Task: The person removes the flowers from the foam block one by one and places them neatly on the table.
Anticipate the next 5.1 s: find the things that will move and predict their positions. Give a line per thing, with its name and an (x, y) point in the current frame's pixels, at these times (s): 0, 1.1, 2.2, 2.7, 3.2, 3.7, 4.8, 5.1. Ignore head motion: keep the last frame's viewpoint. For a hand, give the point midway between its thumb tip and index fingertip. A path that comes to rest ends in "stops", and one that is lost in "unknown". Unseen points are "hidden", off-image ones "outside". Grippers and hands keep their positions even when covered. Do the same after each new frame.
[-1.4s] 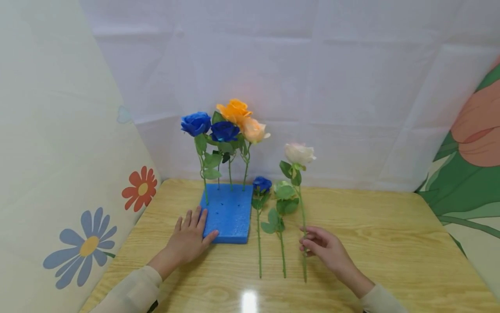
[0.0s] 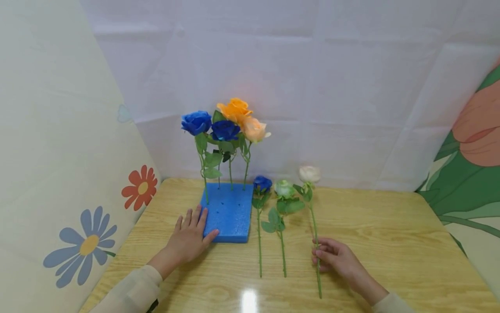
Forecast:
pale pink-white rose: (311, 206) (309, 219) (305, 217) (306, 213) stops
right hand: (297, 244) (298, 251) (297, 247) (298, 236) (284, 218) (268, 210) (244, 197) (235, 194)

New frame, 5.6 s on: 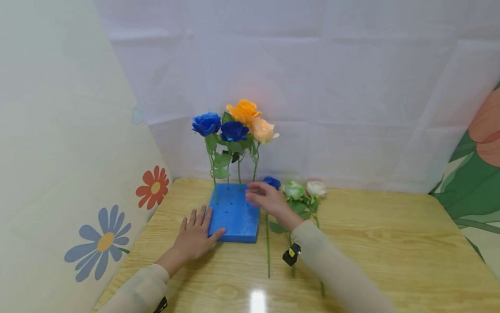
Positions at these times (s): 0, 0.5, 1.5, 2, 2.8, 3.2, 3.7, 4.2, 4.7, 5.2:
large leafy blue rose: (212, 156) (212, 156) (212, 156) (212, 156) (214, 159) (212, 153) (222, 153) (242, 159) (261, 164) (283, 168)
right hand: (231, 189) (223, 187) (207, 185) (200, 184) (198, 183) (196, 183) (212, 189) (229, 194) (248, 200) (266, 203)

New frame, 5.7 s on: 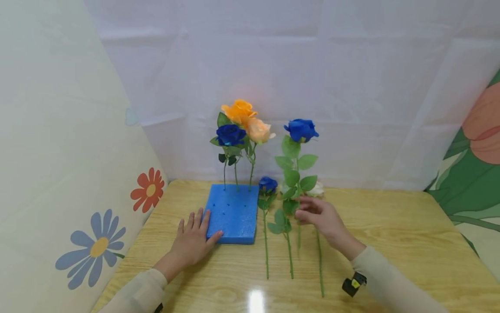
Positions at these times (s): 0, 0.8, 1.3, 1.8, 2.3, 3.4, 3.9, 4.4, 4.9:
large leafy blue rose: (298, 170) (325, 175) (340, 177) (343, 189) (343, 203) (344, 222) (343, 223) (339, 221) (337, 215)
right hand: (281, 205) (305, 208) (316, 210) (323, 219) (325, 231) (328, 246) (328, 247) (329, 245) (327, 241)

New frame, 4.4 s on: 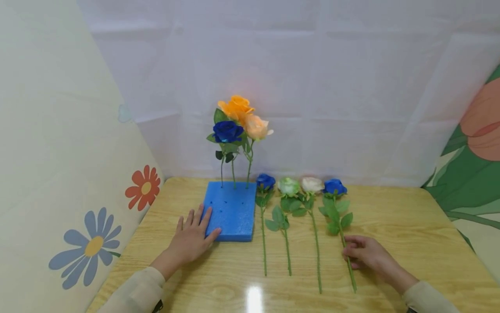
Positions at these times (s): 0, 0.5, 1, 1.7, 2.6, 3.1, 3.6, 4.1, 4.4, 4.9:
right hand: (327, 243) (325, 238) (310, 213) (286, 195) (259, 180) (250, 172) (241, 168) (234, 169) (231, 171) (231, 173)

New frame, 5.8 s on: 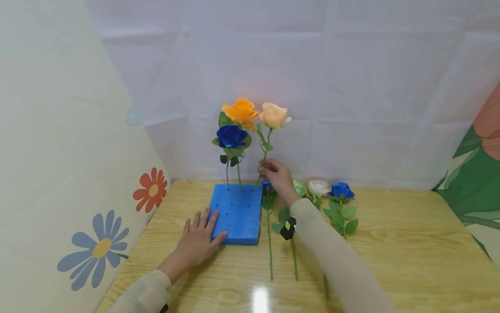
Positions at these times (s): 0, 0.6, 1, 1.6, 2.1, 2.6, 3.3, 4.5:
peach rose: (268, 139) (280, 145) (288, 151) (304, 159) (318, 164) (330, 168) (341, 178) (361, 198)
right hand: (244, 165) (257, 171) (265, 179) (282, 187) (295, 190) (307, 194) (319, 202) (339, 220)

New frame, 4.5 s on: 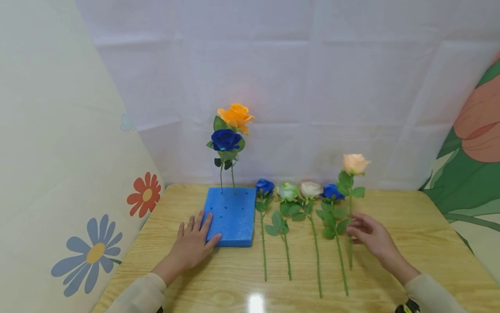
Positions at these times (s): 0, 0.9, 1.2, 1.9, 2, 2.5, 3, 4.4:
peach rose: (351, 198) (360, 206) (363, 208) (365, 215) (365, 216) (365, 219) (366, 222) (360, 223)
right hand: (330, 220) (342, 227) (345, 228) (349, 233) (349, 234) (350, 236) (351, 238) (347, 236)

